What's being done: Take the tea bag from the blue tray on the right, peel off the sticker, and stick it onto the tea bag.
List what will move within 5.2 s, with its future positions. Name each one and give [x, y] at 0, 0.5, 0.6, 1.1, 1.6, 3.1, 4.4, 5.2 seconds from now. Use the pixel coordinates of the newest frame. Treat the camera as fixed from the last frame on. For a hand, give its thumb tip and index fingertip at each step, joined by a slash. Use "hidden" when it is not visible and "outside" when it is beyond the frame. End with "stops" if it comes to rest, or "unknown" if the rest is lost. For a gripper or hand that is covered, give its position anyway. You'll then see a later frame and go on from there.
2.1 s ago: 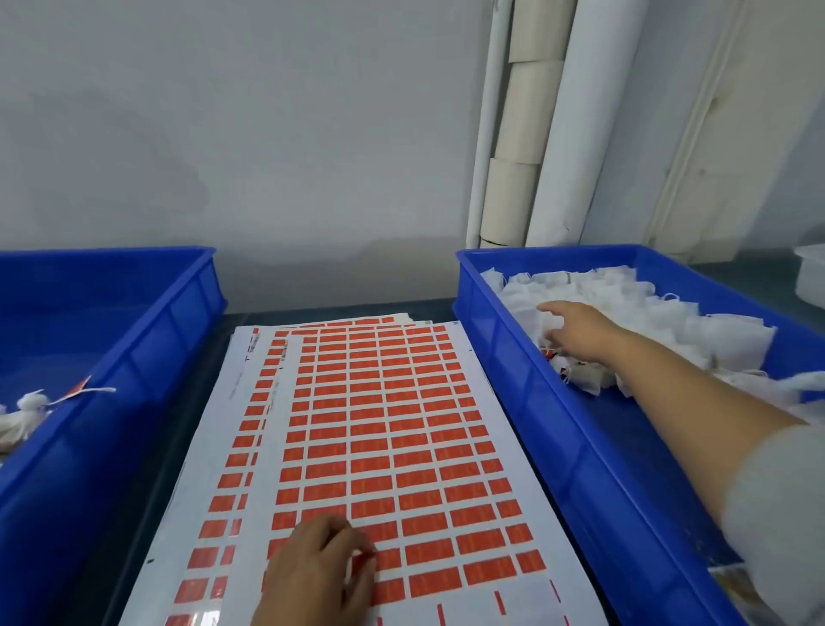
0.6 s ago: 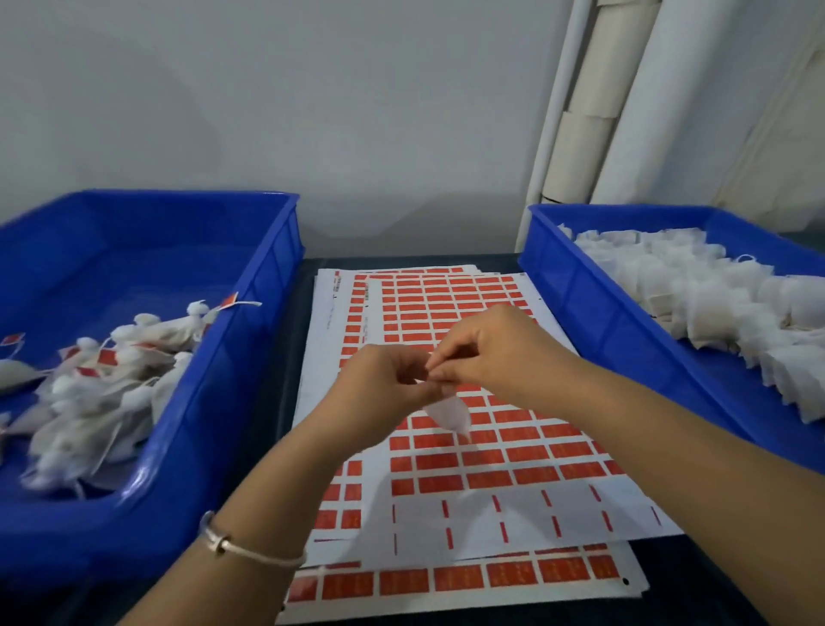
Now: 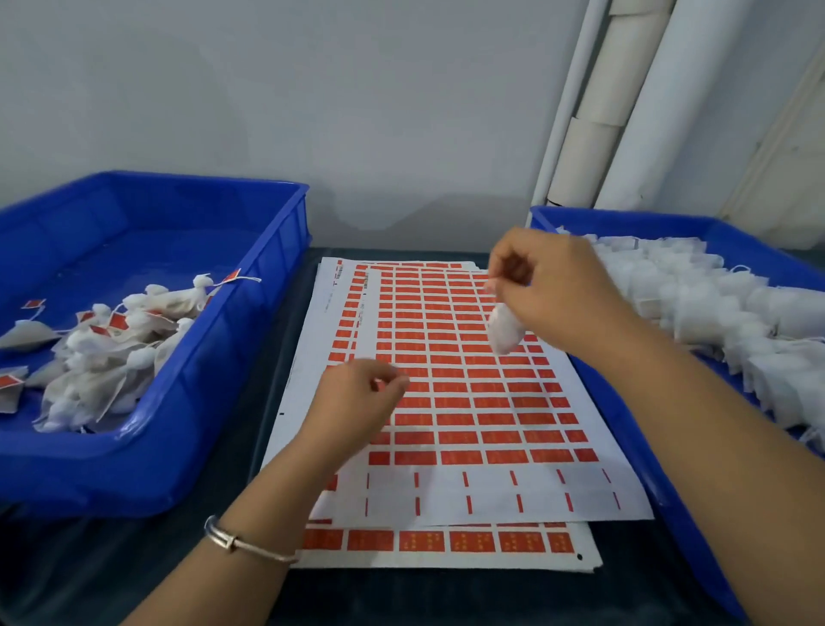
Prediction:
white tea bag with string: [504, 329] [414, 427] [435, 406] [459, 404] [443, 402] [425, 402] [438, 389] [449, 426]
left hand: [416, 371]/[413, 359] [440, 328]/[451, 348] [420, 321]/[437, 331] [371, 341]/[376, 343] [440, 403]/[453, 398] [417, 357]/[424, 355] [430, 379]/[418, 348] [432, 401]/[436, 370]
right hand: [484, 281]/[490, 282] [439, 316]/[450, 317] [395, 383]/[406, 377] [451, 372]/[434, 373] [414, 418]/[405, 400] [392, 406]/[414, 357] [420, 380]/[423, 374] [425, 392]/[406, 383]

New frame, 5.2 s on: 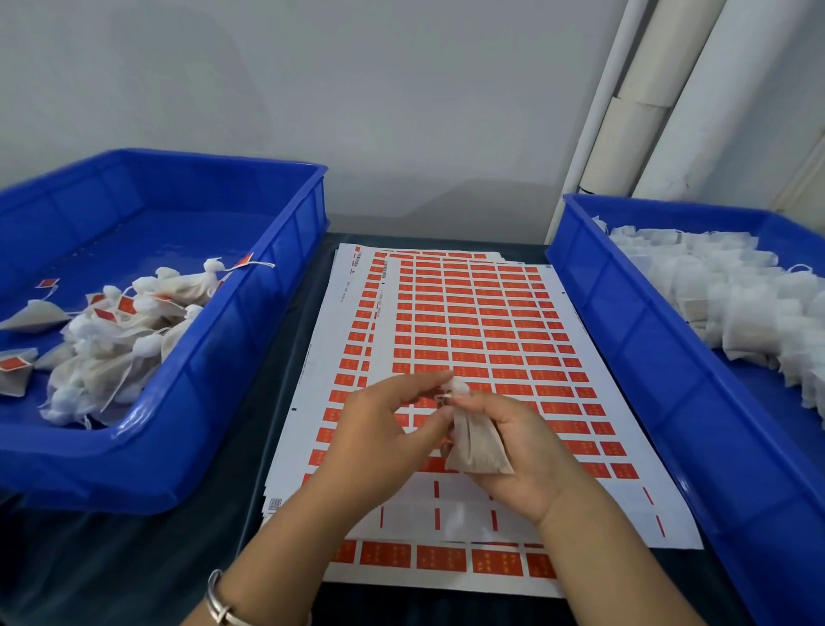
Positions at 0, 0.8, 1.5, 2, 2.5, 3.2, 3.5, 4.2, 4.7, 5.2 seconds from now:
white tea bag with string: [476, 436] [477, 440] [501, 472] [630, 491] [624, 493] [607, 465] [598, 464] [570, 433] [564, 437] [567, 443]
sheet of red stickers: [481, 361] [481, 361] [481, 361] [443, 345] [428, 336] [430, 329] [431, 329] [452, 329] stops
left hand: [457, 406]/[463, 373] [401, 348]/[412, 340] [474, 400]/[471, 372] [462, 504]/[446, 397] [441, 512]/[438, 401] [437, 466]/[435, 394] [501, 417]/[481, 369] [510, 368]/[506, 351] [504, 375]/[507, 359] [500, 369]/[496, 360]
right hand: [450, 396]/[428, 385] [454, 408]/[436, 390] [512, 395]/[486, 393] [620, 390]/[602, 392] [558, 416]/[567, 429] [542, 395]/[548, 393] [528, 388]/[522, 381] [517, 361]/[514, 352] [509, 368]/[511, 365] [512, 370]/[512, 362]

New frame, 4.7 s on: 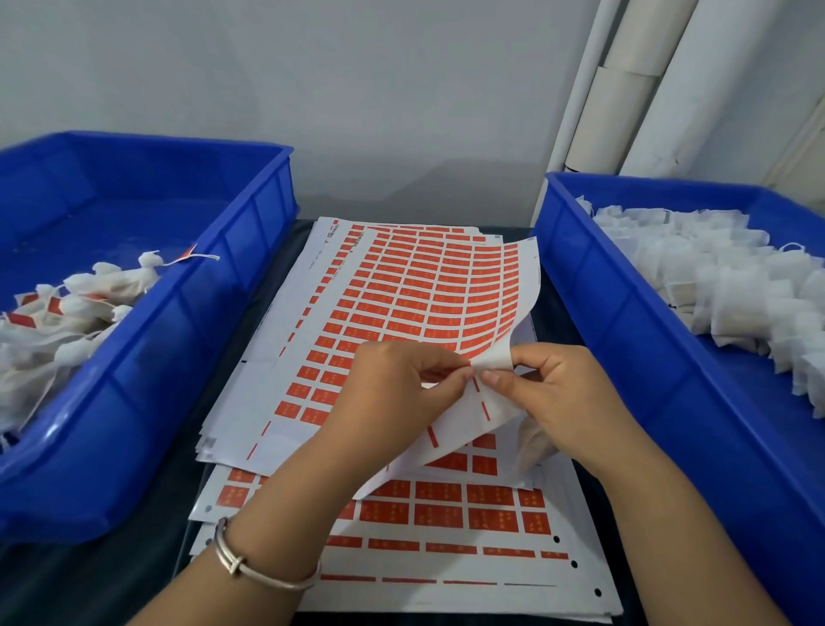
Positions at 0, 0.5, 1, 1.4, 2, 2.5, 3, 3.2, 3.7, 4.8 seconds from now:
white tea bag with string: [535, 444] [538, 450] [558, 470] [619, 444] [390, 470] [403, 446] [400, 449] [405, 444] [410, 445] [421, 441]
small red sticker with white back: [458, 365] [456, 366] [414, 351] [418, 374] [415, 341] [415, 344] [407, 333] [425, 352] [437, 363] [447, 369]
left hand: [472, 373]/[476, 356] [468, 368]/[464, 357] [390, 332]/[403, 342] [394, 361]/[402, 368] [394, 327]/[414, 331] [392, 344]/[406, 339] [389, 322]/[401, 325] [419, 340]/[433, 344] [422, 345]/[439, 357] [445, 362]/[454, 370]
right hand: [476, 367]/[476, 365] [480, 369]/[479, 361] [504, 385]/[505, 388] [578, 356]/[578, 372] [392, 368]/[402, 372] [413, 355]/[421, 361] [416, 339]/[417, 338] [424, 329]/[425, 328] [435, 331]/[434, 334] [435, 330]/[435, 335]

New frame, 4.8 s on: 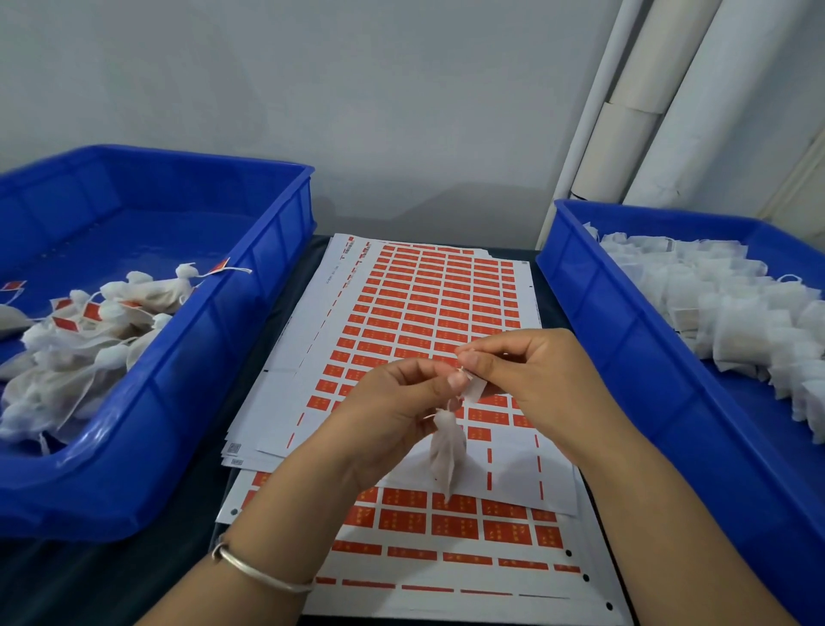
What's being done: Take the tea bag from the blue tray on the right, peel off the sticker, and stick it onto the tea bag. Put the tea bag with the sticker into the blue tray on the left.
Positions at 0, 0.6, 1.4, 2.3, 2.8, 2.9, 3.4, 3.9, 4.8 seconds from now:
white tea bag with string: [446, 452] [444, 457] [410, 407] [188, 287] hidden hidden hidden hidden hidden
white tea bag with string: hidden hidden hidden hidden hidden hidden [627, 275] [632, 208] [439, 476]
small red sticker with white back: [470, 385] [466, 392] [423, 336] hidden hidden hidden hidden hidden hidden
left hand: [470, 378]/[476, 386] [468, 388]/[471, 395] [417, 326]/[426, 328] [213, 250]/[214, 259] [488, 387]/[486, 381] [510, 445]/[500, 410] [525, 489]/[505, 418] [513, 379]/[491, 325] [441, 402]/[457, 391]
right hand: [459, 347]/[462, 352] [449, 350]/[452, 354] [454, 358]/[467, 323] [418, 415]/[417, 395] [703, 300]/[681, 289] [751, 295]/[712, 284] [628, 268]/[619, 274] [662, 170]/[642, 175] [428, 421]/[430, 413]

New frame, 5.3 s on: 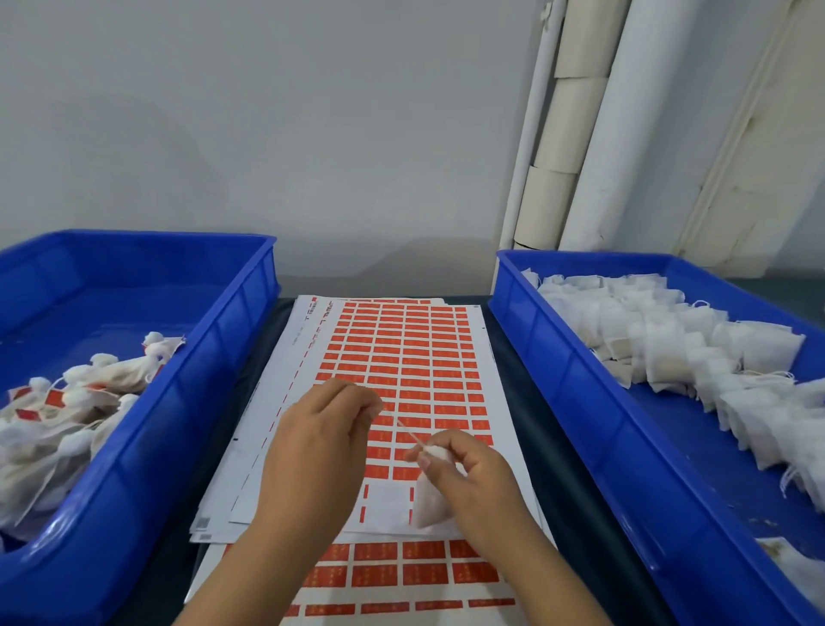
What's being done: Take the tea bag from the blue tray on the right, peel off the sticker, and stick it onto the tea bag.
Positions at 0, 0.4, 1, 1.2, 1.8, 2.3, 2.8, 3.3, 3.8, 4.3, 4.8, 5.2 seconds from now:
white tea bag with string: [433, 488] [431, 476] [430, 473] [432, 493] [422, 473] [400, 470] [415, 469] [426, 477] [429, 488] [439, 546] [528, 535] [536, 527]
left hand: [377, 402]/[381, 393] [349, 392]/[349, 385] [423, 473]/[434, 464] [427, 451]/[442, 458] [396, 433]/[410, 445] [385, 428]/[397, 433] [394, 438]/[381, 419] [418, 464]/[420, 453] [390, 450]/[389, 434] [410, 420]/[415, 407] [448, 482]/[416, 426] [459, 486]/[428, 433]
right hand: [411, 447]/[409, 449] [407, 479]/[408, 497] [403, 469]/[395, 469] [402, 476]/[390, 475] [387, 466]/[402, 436] [395, 460]/[398, 437] [399, 446]/[389, 457] [404, 455]/[390, 462] [407, 457]/[395, 458] [421, 505]/[407, 491] [501, 438]/[497, 465] [486, 453]/[498, 449]

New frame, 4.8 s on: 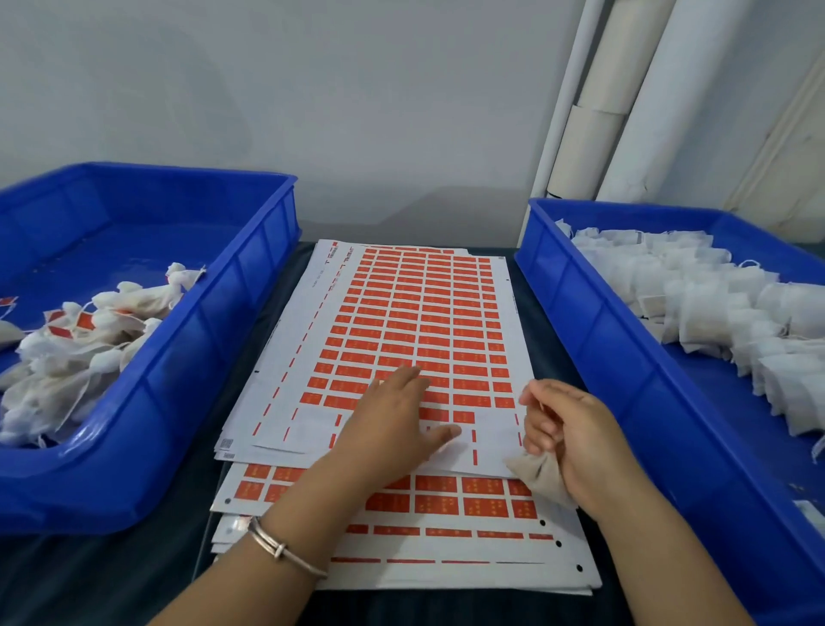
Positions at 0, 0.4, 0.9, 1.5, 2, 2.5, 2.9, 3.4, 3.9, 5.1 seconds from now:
white tea bag with string: [543, 476] [549, 472] [565, 475] [553, 484] [530, 471] [522, 476] [521, 478] [574, 495] [572, 426] [442, 442]
small red sticker with white back: hidden hidden hidden hidden [455, 378] [450, 385] [445, 389] [395, 372] [403, 370] [460, 380]
left hand: [463, 423]/[434, 369] [474, 429]/[445, 378] [462, 417]/[446, 381] [483, 412]/[462, 377] [476, 390]/[462, 363] [465, 395]/[460, 379] [460, 385]/[460, 377] [390, 368]/[372, 369] [385, 368]/[395, 369] [440, 374]/[448, 373]
right hand: [522, 383]/[516, 408] [504, 399]/[516, 396] [516, 409]/[534, 392] [511, 429]/[495, 413] [494, 398]/[483, 392] [487, 400]/[485, 393] [486, 402]/[482, 396] [518, 409]/[526, 397] [570, 347]/[541, 342] [454, 354]/[462, 354]

